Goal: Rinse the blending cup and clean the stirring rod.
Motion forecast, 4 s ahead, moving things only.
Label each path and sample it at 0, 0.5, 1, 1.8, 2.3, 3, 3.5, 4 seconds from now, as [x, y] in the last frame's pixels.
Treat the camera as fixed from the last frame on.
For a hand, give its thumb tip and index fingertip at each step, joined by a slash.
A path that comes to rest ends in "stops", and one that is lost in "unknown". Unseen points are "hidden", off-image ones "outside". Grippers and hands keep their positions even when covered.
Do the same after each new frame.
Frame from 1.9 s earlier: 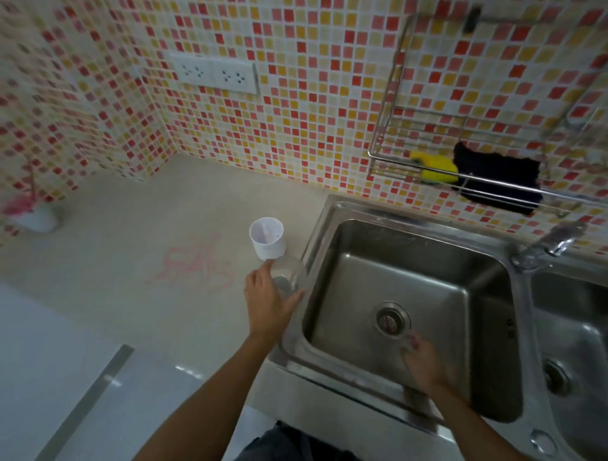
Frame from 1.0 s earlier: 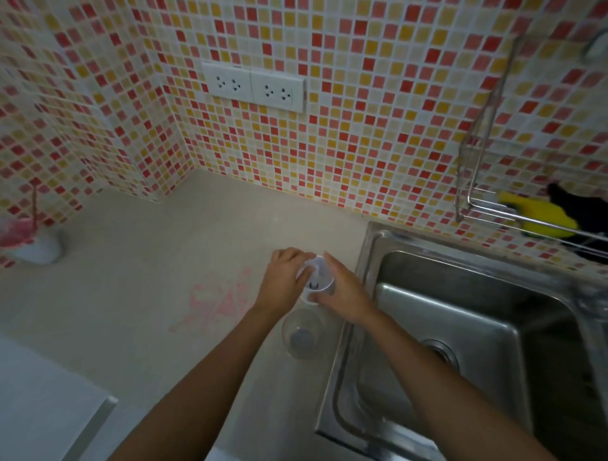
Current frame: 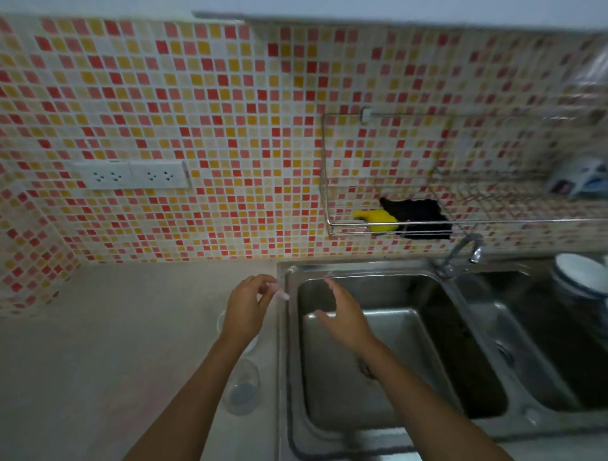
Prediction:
small white stirring rod: [279, 293] [354, 263] [355, 259] [399, 268] [403, 270] [398, 263] [404, 264] [409, 261]
yellow and green sponge: [376, 221] [376, 221] [357, 210] [417, 271] [422, 279] [409, 263] [416, 261] [423, 263]
left hand: [276, 287]/[277, 285] [341, 263]/[341, 259] [344, 264]/[345, 260] [404, 270]/[403, 267] [407, 271]/[405, 269] [405, 261]/[405, 260] [403, 263]/[407, 266] [403, 261]/[411, 266]
right hand: [315, 311]/[325, 276] [382, 215]/[377, 198] [366, 211]/[358, 204] [418, 273]/[411, 254] [414, 288]/[413, 262] [405, 280]/[406, 253] [410, 275]/[407, 255] [419, 267]/[416, 248]

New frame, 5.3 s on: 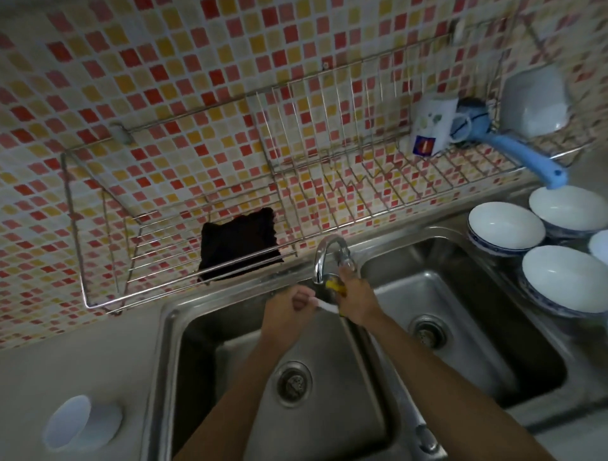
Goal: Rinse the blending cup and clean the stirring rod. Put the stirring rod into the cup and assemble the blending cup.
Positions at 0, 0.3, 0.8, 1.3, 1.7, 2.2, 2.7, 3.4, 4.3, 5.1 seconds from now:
small white stirring rod: [324, 305] [334, 306] [327, 308] [278, 339] [263, 349] [267, 341] [258, 380] [151, 377] [0, 447] [56, 430]
yellow and green sponge: [334, 285] [366, 309] [369, 331] [334, 323] [341, 321] [356, 291] [337, 337] [168, 273] [178, 264] [178, 264]
left hand: [314, 300]/[316, 296] [325, 297]/[329, 291] [318, 300]/[320, 292] [265, 331]/[265, 323] [248, 344]/[246, 337] [252, 340]/[249, 337] [257, 375]/[254, 377] [139, 375]/[140, 371] [1, 447]/[2, 447] [47, 420]/[55, 412]
right hand: [336, 292]/[335, 268] [365, 298]/[364, 285] [363, 316]/[363, 316] [321, 303]/[316, 306] [329, 286]/[324, 299] [347, 268]/[342, 271] [330, 339]/[332, 350] [131, 274]/[147, 256] [88, 382]/[99, 338] [80, 452]/[87, 402]

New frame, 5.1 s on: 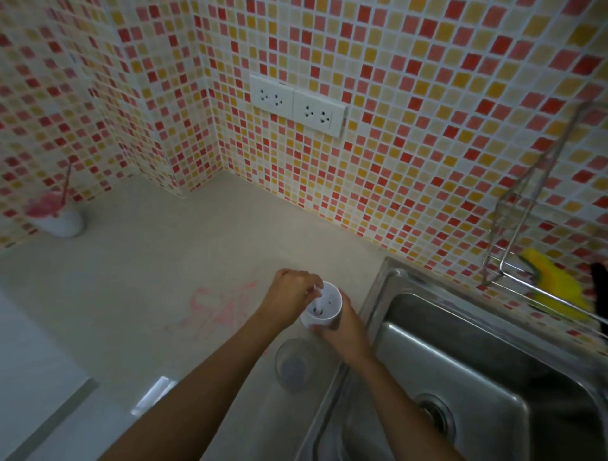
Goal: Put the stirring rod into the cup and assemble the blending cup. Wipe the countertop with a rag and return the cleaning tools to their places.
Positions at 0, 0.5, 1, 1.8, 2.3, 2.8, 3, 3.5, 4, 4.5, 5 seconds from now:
white blending cup body: [323, 306] [328, 304] [336, 328] [304, 336] [305, 341] [304, 341] [305, 346] [328, 358] stops
black rag: [600, 297] [600, 297] [600, 297] [600, 297] [600, 297] [600, 297] [600, 297] [600, 297] [600, 297] [590, 298] outside
left hand: [319, 289]/[321, 285] [323, 293]/[328, 285] [290, 393]/[296, 333] [316, 373]/[306, 321] [318, 365]/[306, 324] [318, 369]/[306, 324] [314, 378]/[307, 323] [341, 325]/[322, 280] outside outside outside
right hand: [313, 328]/[330, 293] [304, 321]/[329, 293] [324, 357]/[346, 318] [295, 358]/[292, 309] [314, 320]/[310, 313] [319, 319]/[312, 311] [307, 319]/[323, 287] [465, 412]/[509, 382] outside outside outside

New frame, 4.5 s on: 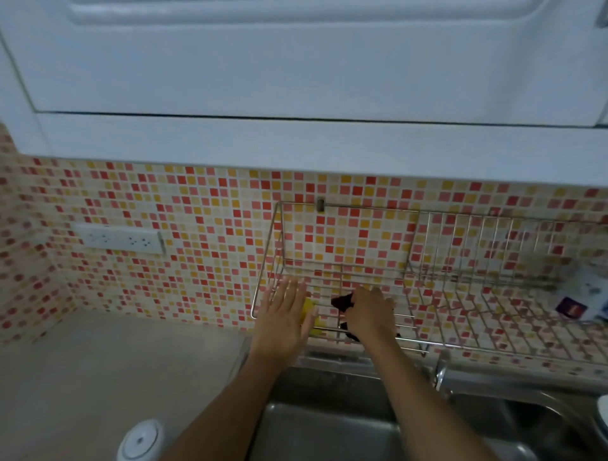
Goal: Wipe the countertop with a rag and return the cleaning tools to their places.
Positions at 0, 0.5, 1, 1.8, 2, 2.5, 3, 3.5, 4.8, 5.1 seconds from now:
white blending cup body: [142, 444] [142, 444] [142, 444] [42, 414] outside outside outside outside outside outside
black rag: [348, 314] [347, 293] [258, 451] outside outside outside outside [155, 401] [105, 392] outside
left hand: [315, 308]/[302, 276] [315, 313]/[304, 280] [160, 438]/[146, 381] [61, 439]/[39, 398] outside outside outside outside outside [12, 417]/outside
right hand: [351, 306]/[354, 299] [356, 284]/[356, 275] [274, 446]/[265, 434] outside outside outside outside [131, 401]/[148, 380] [72, 401]/[91, 378] outside

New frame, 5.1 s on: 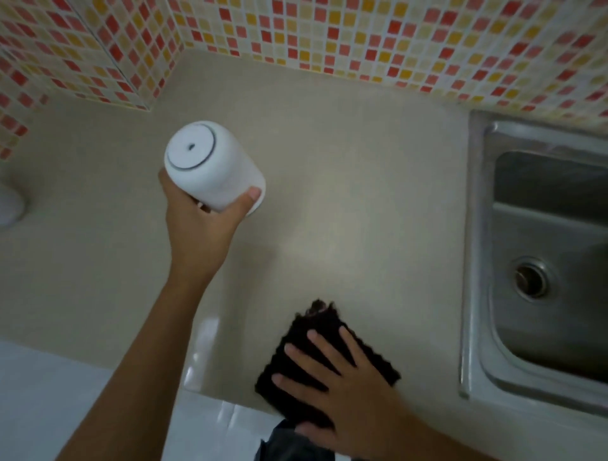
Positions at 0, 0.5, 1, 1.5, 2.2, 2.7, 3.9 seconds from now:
white blending cup body: [214, 167] [306, 191] [314, 202] stops
black rag: [323, 366] [419, 161] [412, 304] [408, 305] outside outside outside
left hand: [253, 191]/[185, 149] [336, 221]/[287, 170] [329, 240]/[278, 197] [388, 271]/[367, 260] outside outside outside
right hand: [296, 426]/[276, 376] [386, 157]/[398, 134] [371, 306]/[385, 271] [428, 280]/[433, 260] outside outside outside

